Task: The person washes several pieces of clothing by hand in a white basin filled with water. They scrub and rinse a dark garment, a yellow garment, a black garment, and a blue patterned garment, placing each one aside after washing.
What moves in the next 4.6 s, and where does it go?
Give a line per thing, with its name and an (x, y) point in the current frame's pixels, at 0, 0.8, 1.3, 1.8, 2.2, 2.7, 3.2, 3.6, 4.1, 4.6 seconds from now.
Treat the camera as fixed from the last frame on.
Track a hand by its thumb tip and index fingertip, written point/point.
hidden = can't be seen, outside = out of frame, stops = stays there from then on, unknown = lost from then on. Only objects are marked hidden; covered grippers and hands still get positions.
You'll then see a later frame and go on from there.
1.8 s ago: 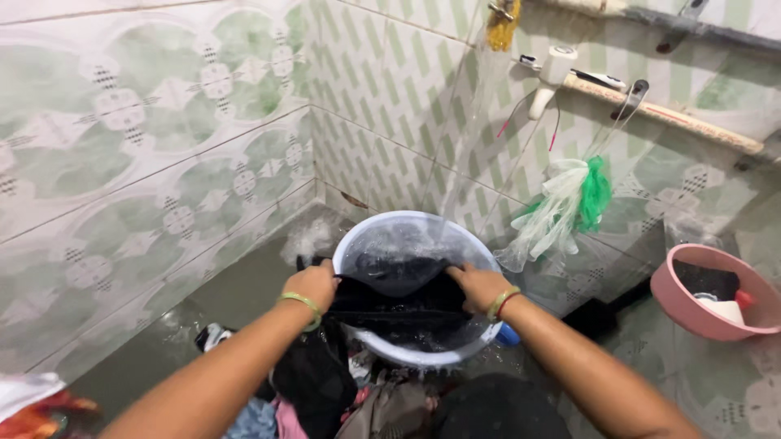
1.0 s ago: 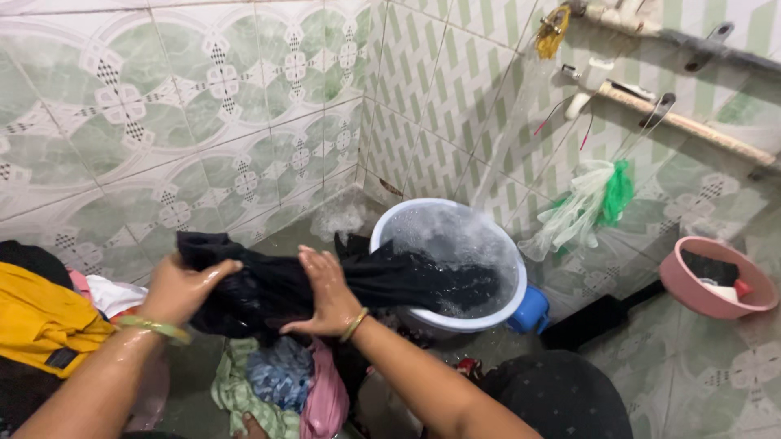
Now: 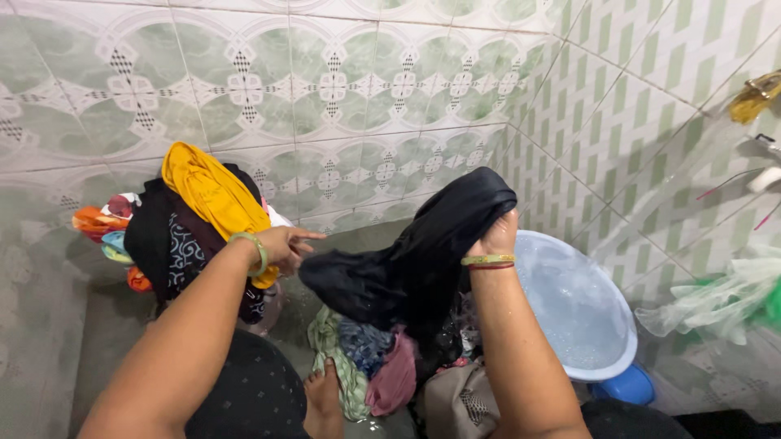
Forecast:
dark navy garment: (415, 259) (365, 278) (349, 278) (335, 263) (277, 212) (209, 198) (230, 209) (254, 217) stops
blue patterned garment: (364, 344) (364, 344) (364, 344) (364, 344) (364, 344) (364, 344) (364, 344) (364, 344) (364, 344) (370, 320)
left hand: (296, 266)/(322, 241) (354, 255)/(356, 237) (380, 284)/(377, 224) (369, 259)/(367, 236) (301, 190)/(289, 185) (198, 183)/(178, 163) (199, 177)/(177, 155) (264, 176)/(253, 155) (407, 312)/(395, 294) (368, 342)/(379, 317)
right hand: (497, 189)/(478, 178) (454, 204)/(426, 193) (429, 207)/(402, 196) (391, 212)/(384, 199) (293, 272)/(326, 224) (212, 252)/(221, 196) (303, 245)/(297, 215) (519, 305)/(513, 279) (521, 298)/(521, 279) (526, 309)/(527, 291)

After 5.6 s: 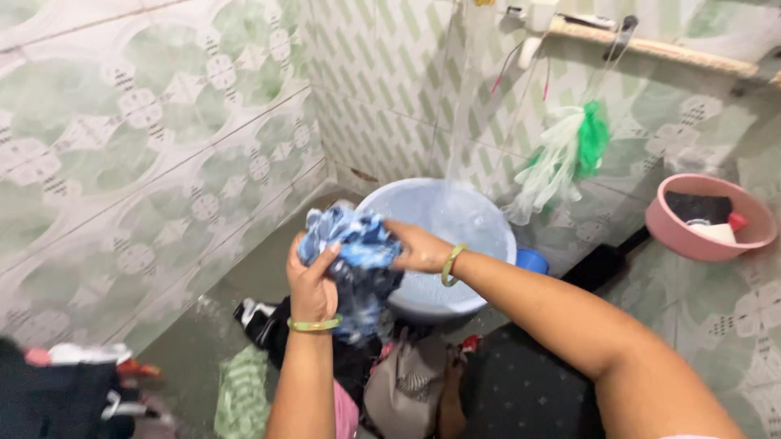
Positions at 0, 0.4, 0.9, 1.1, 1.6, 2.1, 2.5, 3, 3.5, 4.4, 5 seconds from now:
blue patterned garment: (354, 259) (430, 234) (425, 244) (414, 255) (442, 232) (428, 241) (425, 255) (437, 188) (415, 225) (423, 217) (403, 259)
left hand: (334, 252)/(322, 241) (366, 232)/(343, 225) (435, 280)/(428, 257) (430, 280)/(427, 270) (389, 228)/(382, 214) (422, 263)/(410, 259) (426, 282)/(416, 280) (319, 213)/(311, 206) (412, 264)/(410, 263) (393, 235)/(380, 238) (412, 283)/(405, 278)
right hand: (392, 262)/(380, 223) (490, 205)/(478, 189) (469, 274)/(456, 263) (464, 290)/(456, 283) (473, 230)/(478, 226) (447, 272)/(441, 259) (451, 286)/(449, 286) (514, 209)/(501, 196) (431, 268)/(435, 250) (443, 239)/(442, 221) (437, 260)/(436, 261)

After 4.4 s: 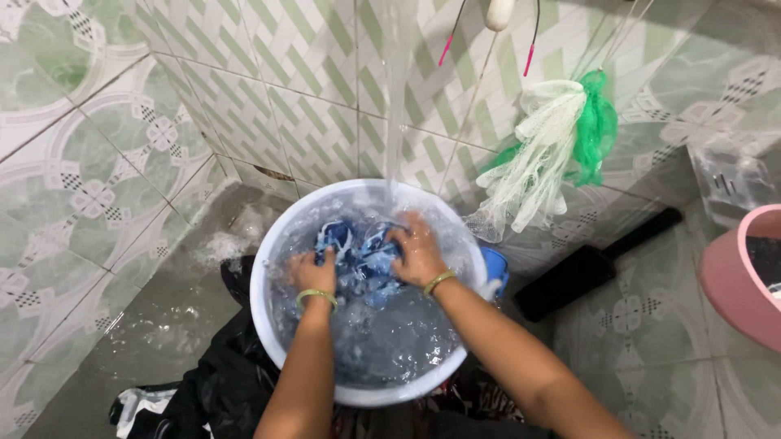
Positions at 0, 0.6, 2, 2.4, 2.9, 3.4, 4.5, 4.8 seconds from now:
blue patterned garment: (360, 259) (343, 304) (371, 269) (374, 304) (367, 295) (318, 272) (362, 306) (373, 319)
left hand: (332, 248)/(316, 251) (368, 298)/(360, 288) (344, 256)/(330, 243) (356, 294)/(354, 279) (311, 274)/(307, 249) outside (362, 326)/(357, 304) (369, 328)/(365, 321)
right hand: (398, 258)/(394, 233) (394, 275)/(394, 272) (389, 265)/(394, 235) (400, 293)/(398, 275) (439, 265)/(433, 257) (504, 145)/(490, 111) (397, 327)/(409, 296) (395, 326)/(400, 305)

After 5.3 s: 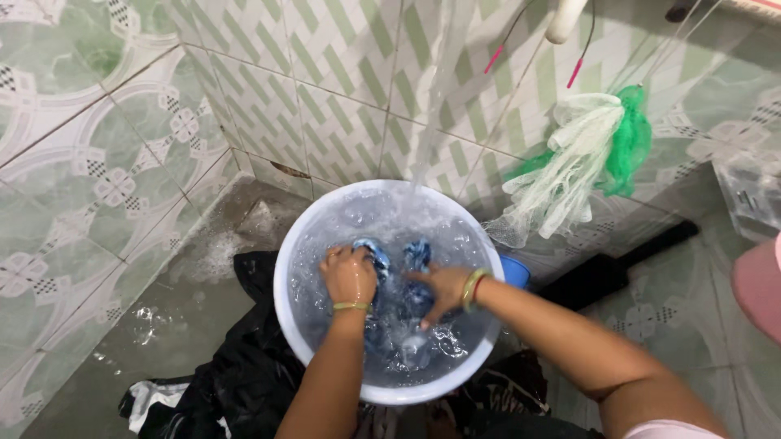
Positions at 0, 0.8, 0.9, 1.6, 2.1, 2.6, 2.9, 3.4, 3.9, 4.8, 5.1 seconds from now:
blue patterned garment: (393, 290) (389, 305) (413, 288) (392, 307) (403, 308) (400, 273) (377, 301) (411, 289) (388, 316) (368, 282) (393, 290)
left hand: (366, 261)/(367, 255) (356, 278)/(352, 270) (354, 266)/(349, 261) (369, 287)/(354, 276) (365, 272)/(364, 260) (383, 288)/(375, 264) (352, 303)/(357, 284) (369, 273)/(358, 264) (371, 292)/(365, 272) (356, 292)/(362, 279) (333, 276)/(334, 269)
right hand: (428, 325)/(409, 272) (401, 300)/(386, 285) (419, 261)/(406, 250) (400, 313)/(398, 299) (424, 259)/(412, 256) (406, 297)/(409, 272) (398, 316)/(391, 300) (423, 264)/(413, 242) (408, 297)/(408, 271) (394, 286)/(403, 275) (429, 256)/(436, 251)

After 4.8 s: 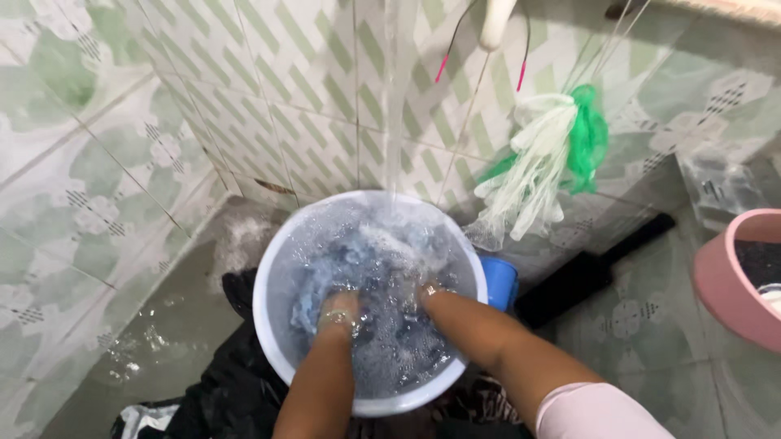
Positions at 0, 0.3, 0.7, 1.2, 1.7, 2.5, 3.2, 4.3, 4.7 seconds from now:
blue patterned garment: (360, 293) (384, 299) (349, 298) (325, 401) (298, 399) (328, 362) (309, 373) (376, 319) (366, 333)
left hand: (349, 303)/(354, 290) (323, 289)/(324, 282) (182, 318)/(185, 295) outside/(143, 437) outside/(178, 421) outside/(184, 416) outside/(203, 414) (370, 356)/(370, 320) (363, 334)/(362, 318)
right hand: (385, 295)/(394, 283) (418, 262)/(425, 257) (497, 239)/(476, 216) (476, 318)/(454, 289) (348, 382)/(334, 380) (383, 259)/(398, 252) (388, 368)/(377, 351) (411, 341)/(404, 318) (416, 338)/(408, 314)

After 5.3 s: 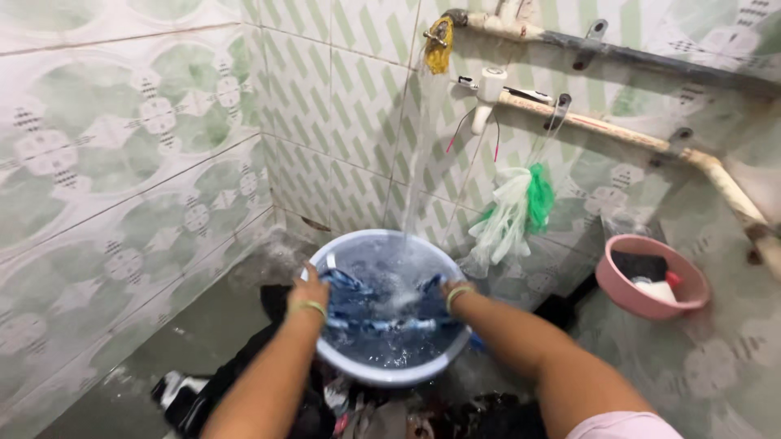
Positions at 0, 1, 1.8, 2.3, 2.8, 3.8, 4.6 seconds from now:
blue patterned garment: (378, 311) (350, 355) (355, 363) (230, 375) (118, 391) (386, 277) (363, 291)
left hand: (319, 292)/(320, 285) (262, 374)/(269, 345) (324, 428)/(323, 367) (171, 384)/(183, 360) outside (225, 342)/(223, 323) (227, 371)/(230, 346)
right hand: (452, 312)/(442, 285) (420, 345)/(415, 323) (351, 381)/(346, 350) (254, 434)/(248, 361) (311, 318)/(304, 295) (365, 316)/(353, 285) (360, 347)/(339, 328)

